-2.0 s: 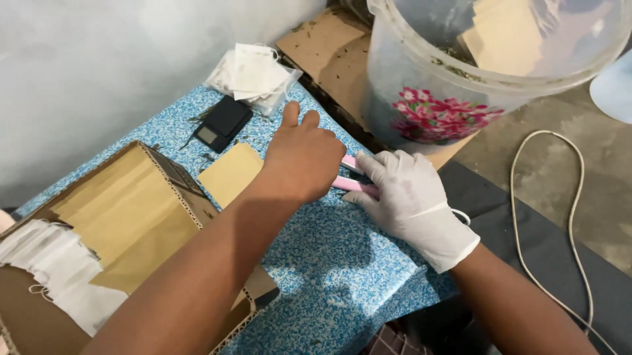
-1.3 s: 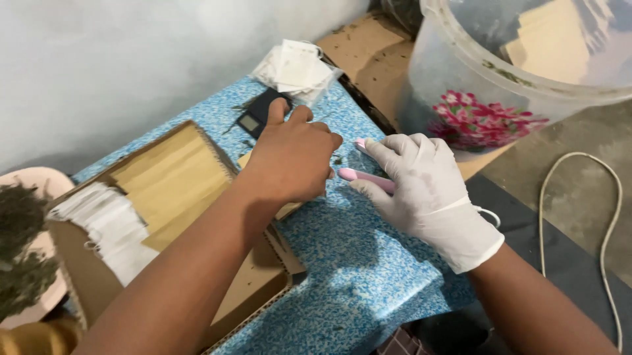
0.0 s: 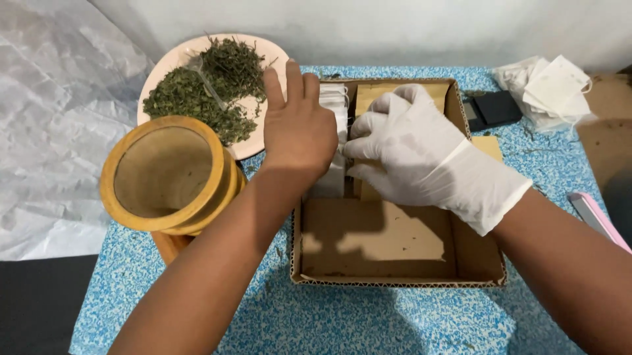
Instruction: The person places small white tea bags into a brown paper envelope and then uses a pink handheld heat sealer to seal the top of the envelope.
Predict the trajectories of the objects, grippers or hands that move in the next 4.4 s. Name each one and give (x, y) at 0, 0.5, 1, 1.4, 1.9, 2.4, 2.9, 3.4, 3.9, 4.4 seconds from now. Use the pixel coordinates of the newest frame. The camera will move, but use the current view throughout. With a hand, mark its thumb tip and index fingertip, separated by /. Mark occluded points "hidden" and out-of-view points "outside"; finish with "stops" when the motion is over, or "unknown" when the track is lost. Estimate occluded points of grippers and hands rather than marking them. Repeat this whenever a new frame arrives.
pink handheld heat sealer: (602, 223) (602, 223) (602, 223) (602, 223) (602, 223) (602, 223) (602, 223) (602, 223) (597, 227) (591, 231)
small white tea bag: hidden hidden hidden (327, 167) (340, 149) (402, 188) (395, 189) (405, 192) stops
left hand: (316, 129)/(316, 133) (299, 143)/(305, 147) (289, 137)/(310, 139) (303, 136)/(317, 134) (313, 127)/(333, 118) (385, 176)/(401, 160) (385, 173)/(385, 155) (430, 164)/(433, 150) (549, 193)/(535, 166) (555, 223)/(583, 201)
right hand: (352, 164)/(346, 155) (346, 166)/(345, 161) (353, 175)/(346, 151) (371, 171)/(344, 114) (369, 164)/(361, 95) (419, 170)/(396, 117) (411, 177)/(411, 129) (448, 188)/(444, 152) (528, 199)/(537, 154) (558, 236)/(590, 193)

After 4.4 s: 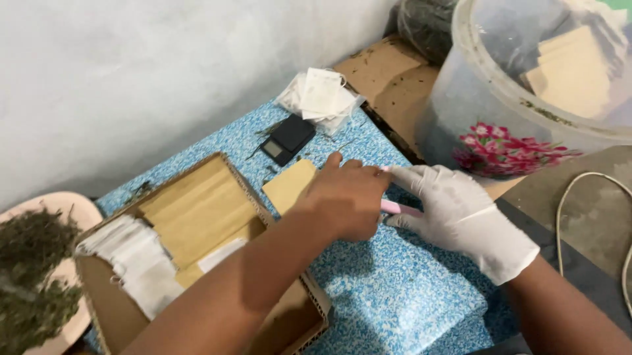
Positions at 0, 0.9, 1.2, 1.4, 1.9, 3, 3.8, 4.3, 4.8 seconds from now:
pink handheld heat sealer: (399, 205) (370, 189) (278, 206) (211, 225) (180, 238) (183, 273) (176, 287) (181, 283) (185, 278)
small white tea bag: (221, 256) (221, 256) (221, 256) (221, 256) (221, 256) (203, 280) (201, 282) (204, 282) (207, 282)
left hand: (374, 213)/(388, 177) (351, 211)/(339, 165) (274, 250)/(248, 183) (205, 272)/(152, 224) (226, 274)/(206, 253) (169, 275)/(126, 277) (176, 281)/(136, 265) (180, 281)/(145, 264) (187, 283)/(156, 264)
right hand: (389, 217)/(387, 169) (374, 211)/(368, 164) (296, 223)/(274, 164) (239, 233)/(223, 190) (217, 229)/(198, 190) (220, 258)/(196, 227) (217, 270)/(184, 237) (222, 268)/(191, 238) (224, 269)/(196, 234)

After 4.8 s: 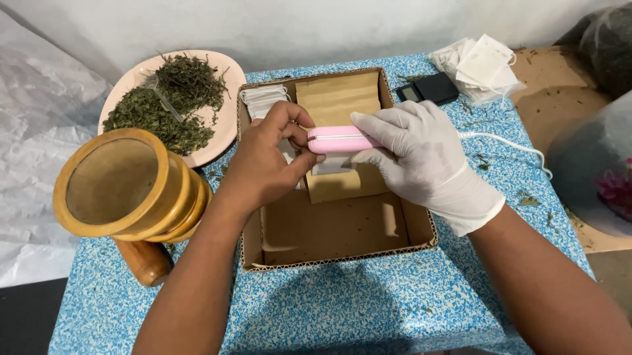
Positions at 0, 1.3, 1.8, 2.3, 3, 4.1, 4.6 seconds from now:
left hand: (318, 156)/(308, 126) (331, 166)/(323, 142) stops
right hand: (355, 159)/(351, 117) (351, 165)/(363, 93) (355, 166)/(362, 91) (352, 169)/(361, 95) (352, 168)/(361, 96) (363, 160)/(381, 104) (363, 159)/(376, 88)

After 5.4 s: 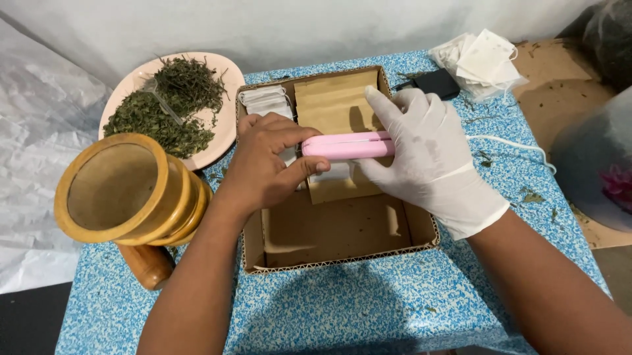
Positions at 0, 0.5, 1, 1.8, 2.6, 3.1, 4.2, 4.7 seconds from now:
right hand: (366, 158)/(371, 94) (368, 160)/(373, 92) (363, 161)/(383, 129) (366, 154)/(378, 89) (366, 159)/(375, 101) (369, 157)/(381, 106) (365, 157)/(377, 118) (366, 156)/(380, 87)

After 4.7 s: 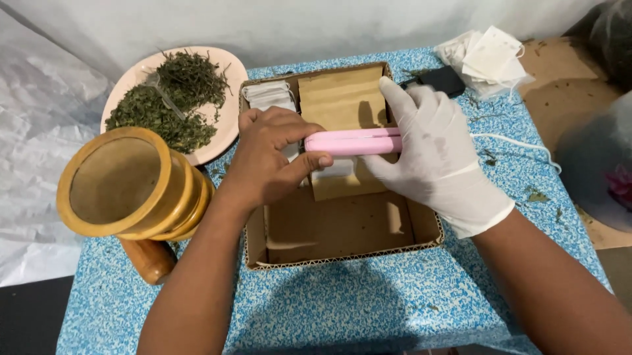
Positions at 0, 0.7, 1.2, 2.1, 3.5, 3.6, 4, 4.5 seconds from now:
right hand: (370, 153)/(385, 83) (371, 153)/(383, 88) (369, 154)/(383, 118) (371, 156)/(383, 94) (369, 158)/(383, 93) (370, 156)/(382, 93) (370, 156)/(378, 120) (373, 155)/(383, 102)

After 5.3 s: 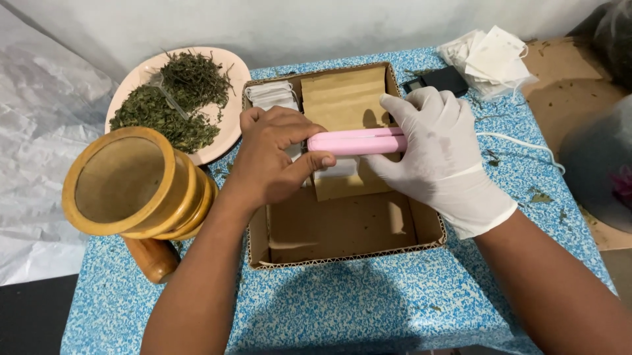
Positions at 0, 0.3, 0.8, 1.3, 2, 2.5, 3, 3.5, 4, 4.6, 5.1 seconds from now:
right hand: (371, 156)/(385, 101) (375, 156)/(387, 92) (366, 164)/(384, 98) (370, 161)/(384, 92) (373, 159)/(382, 97) (372, 158)/(386, 94) (373, 156)/(385, 107) (375, 158)/(388, 101) (372, 154)/(385, 96) (374, 156)/(387, 104) (356, 161)/(381, 136)

